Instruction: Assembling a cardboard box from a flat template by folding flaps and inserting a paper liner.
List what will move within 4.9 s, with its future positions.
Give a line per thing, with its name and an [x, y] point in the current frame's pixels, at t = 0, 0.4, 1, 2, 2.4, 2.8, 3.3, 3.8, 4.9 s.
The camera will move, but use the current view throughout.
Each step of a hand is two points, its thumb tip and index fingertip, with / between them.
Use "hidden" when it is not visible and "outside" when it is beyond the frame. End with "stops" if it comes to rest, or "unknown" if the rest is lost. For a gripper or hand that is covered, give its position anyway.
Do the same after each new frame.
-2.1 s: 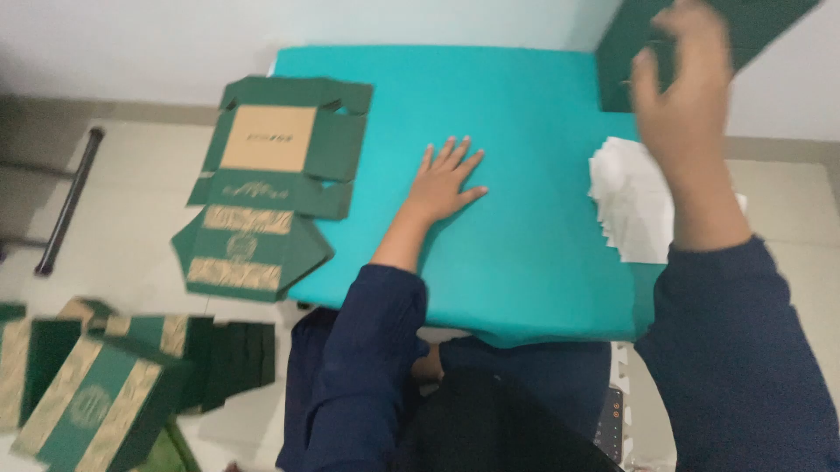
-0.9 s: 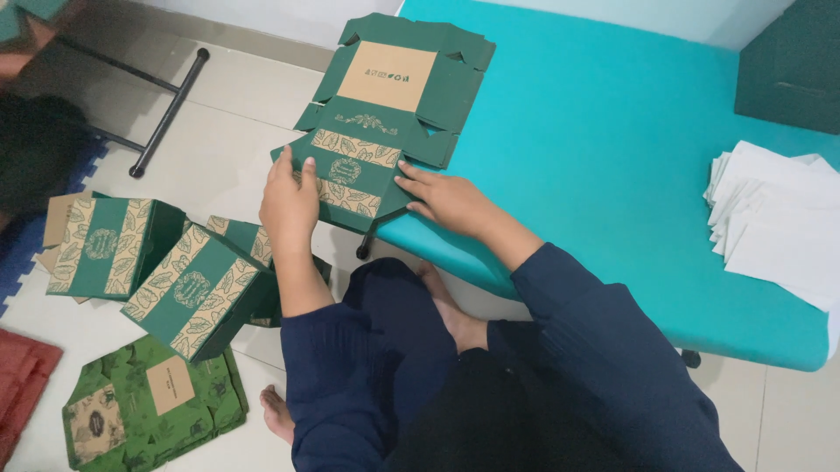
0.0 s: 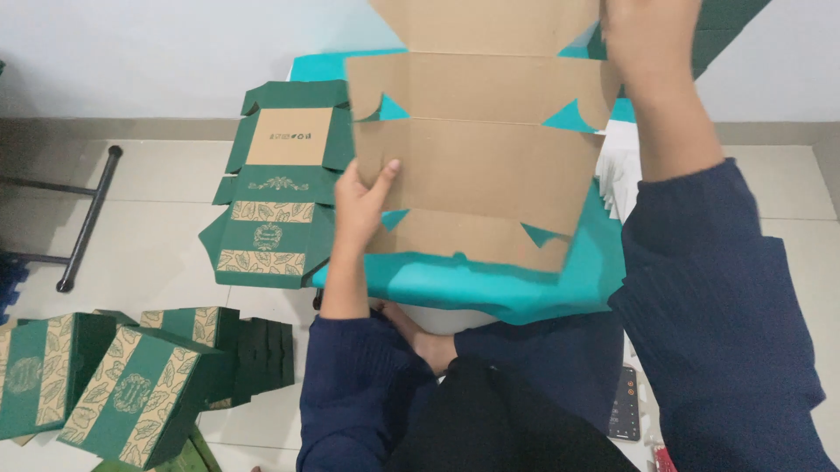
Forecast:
green and brown cardboard box template: [483, 111] [484, 152] [502, 166] [488, 160] [492, 162] [489, 156] [492, 160] [489, 154] [490, 190]
left hand: [395, 166]/[385, 157] [431, 175]/[406, 143] [449, 238]/[458, 235] [501, 294]/[472, 234] [501, 315]/[474, 236] [463, 277]/[444, 227] [437, 261]/[440, 236] [445, 255]/[452, 233] [499, 297]/[472, 235]
right hand: outside [494, 212]/[498, 185] [528, 235]/[529, 232] [518, 207]/[525, 198] [479, 251]/[481, 230] [531, 253]/[535, 229] [531, 238]/[533, 238] [524, 238]/[514, 215] [485, 260]/[483, 241]

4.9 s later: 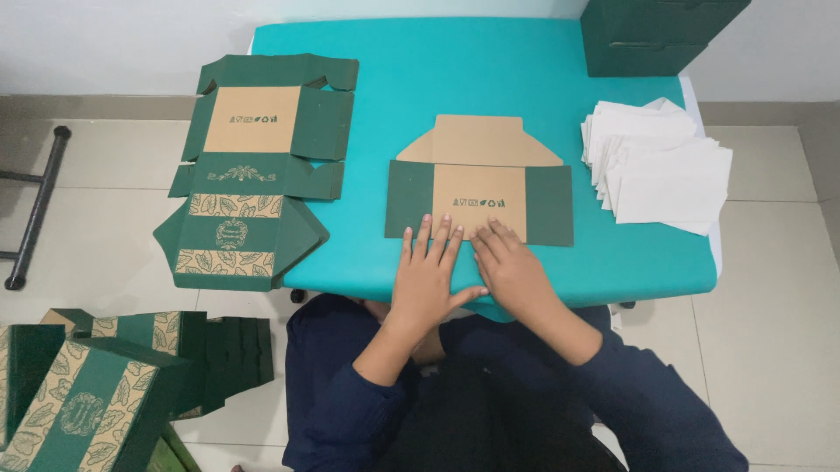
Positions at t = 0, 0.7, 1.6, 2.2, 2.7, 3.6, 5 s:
green and brown cardboard box template: [479, 181] [481, 182] [494, 182] [490, 159] [481, 160] [484, 160] [472, 182]
left hand: [489, 293]/[460, 228] [481, 283]/[448, 231] [427, 227]/[409, 195] [408, 167]/[396, 151] [484, 257]/[454, 216] [471, 252]/[454, 219] [348, 237]/[371, 220]
right hand: [474, 256]/[472, 235] [525, 251]/[525, 234] [538, 250]/[552, 218] [530, 218]/[548, 182] [489, 234]/[488, 211] [463, 240]/[459, 218] [417, 276]/[431, 237]

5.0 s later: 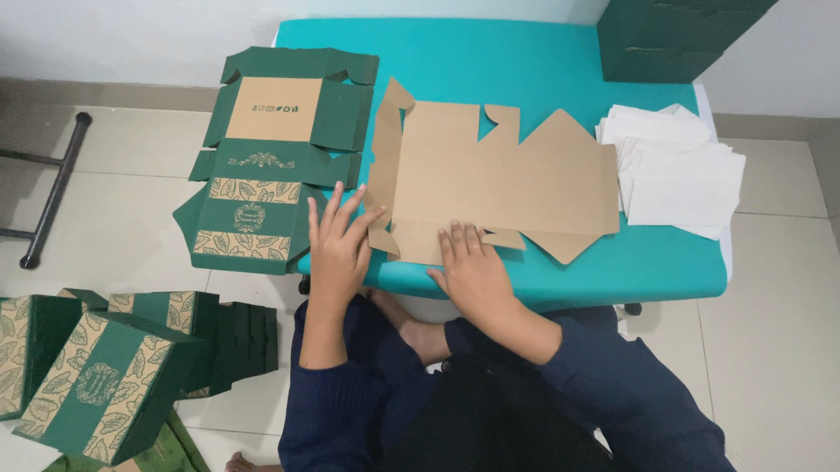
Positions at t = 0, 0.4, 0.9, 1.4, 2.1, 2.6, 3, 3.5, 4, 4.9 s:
left hand: [364, 225]/[388, 210] [356, 204]/[355, 181] [367, 226]/[371, 210] [371, 236]/[378, 209] [373, 244]/[386, 213] [392, 243]/[399, 211] [397, 243]/[396, 214] [397, 245]/[396, 213] [460, 242]/[432, 216] [491, 256]/[477, 220]
right hand: [429, 267]/[444, 230] [444, 256]/[451, 237] [406, 234]/[387, 214] [416, 262]/[418, 222] [466, 208]/[464, 206] [464, 193]/[465, 174] [417, 231]/[403, 212] [472, 259]/[469, 228] [510, 256]/[503, 247] [492, 236]/[483, 221]

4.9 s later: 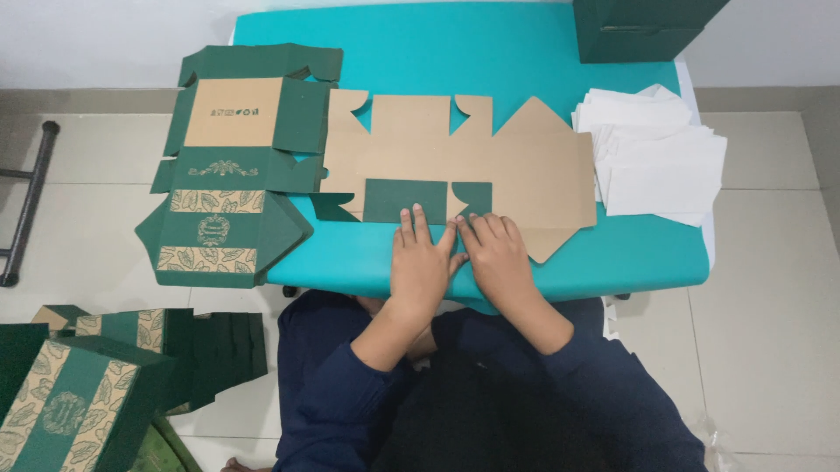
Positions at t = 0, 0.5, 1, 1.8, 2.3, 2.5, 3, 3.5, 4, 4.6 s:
green and brown cardboard box template: [459, 168] [462, 168] [460, 176] [460, 181] [464, 173] [489, 169] [473, 151] stops
left hand: [467, 254]/[451, 219] [473, 251]/[451, 222] [514, 287]/[490, 236] [519, 287]/[490, 243] [517, 298]/[488, 244] [518, 279]/[483, 234] [431, 252]/[423, 241] [421, 258]/[418, 253] [456, 288]/[430, 259] [484, 306]/[468, 261]
right hand: [464, 236]/[455, 221] [519, 261]/[498, 231] [532, 248]/[520, 241] [552, 251]/[537, 245] [580, 212]/[579, 214] [557, 239]/[559, 239] [449, 264]/[437, 260] [439, 277]/[432, 258] [505, 270]/[494, 262] [503, 274]/[492, 259]

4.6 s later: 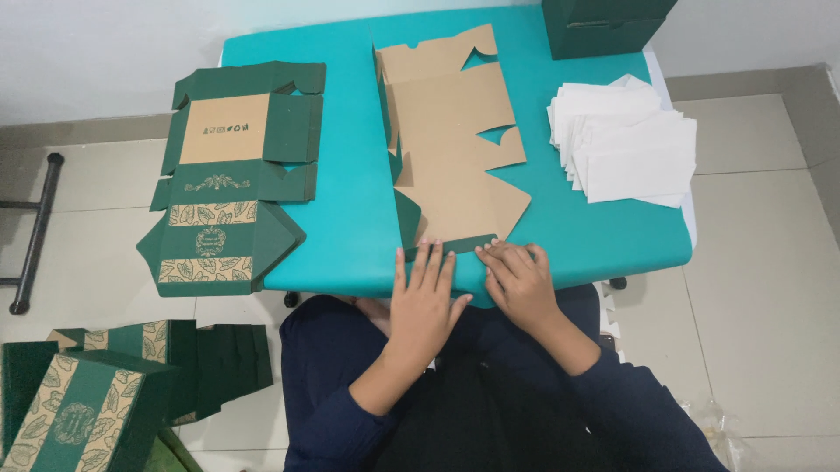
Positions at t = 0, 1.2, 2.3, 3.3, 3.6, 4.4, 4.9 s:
green and brown cardboard box template: [449, 144] [423, 161] [481, 173] [486, 174] [485, 172] [497, 172] [493, 171]
left hand: [472, 296]/[453, 254] [424, 293]/[397, 269] [376, 221]/[368, 213] [408, 241]/[411, 216] [436, 253]/[423, 217] [454, 242]/[426, 216] [448, 244]/[444, 213]
right hand: [487, 264]/[476, 249] [498, 166]/[514, 129] [409, 245]/[399, 223] [422, 245]/[419, 223] [454, 277]/[440, 225] [450, 231]/[456, 211] [459, 244]/[460, 220]

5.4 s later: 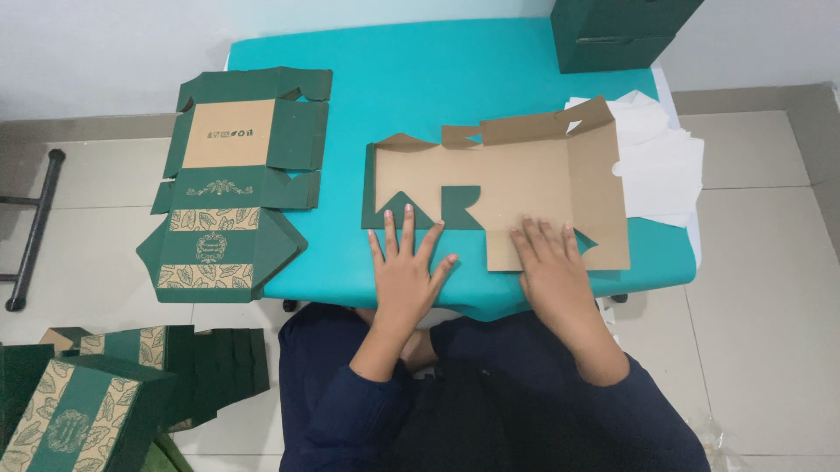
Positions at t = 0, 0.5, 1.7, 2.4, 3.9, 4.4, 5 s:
green and brown cardboard box template: [495, 184] [461, 195] [458, 198] [462, 193] [453, 189] [441, 156] [458, 114]
left hand: [458, 257]/[441, 223] [436, 269]/[410, 235] [491, 304]/[455, 243] [504, 301]/[463, 243] [510, 221]/[496, 184] [497, 171]/[493, 165] [508, 141]/[506, 139]
right hand: [530, 270]/[514, 233] [505, 245]/[507, 243] [506, 272]/[511, 253] [560, 243]/[575, 207] [574, 242]/[571, 244] [528, 153]/[528, 143] [542, 156]/[539, 145]

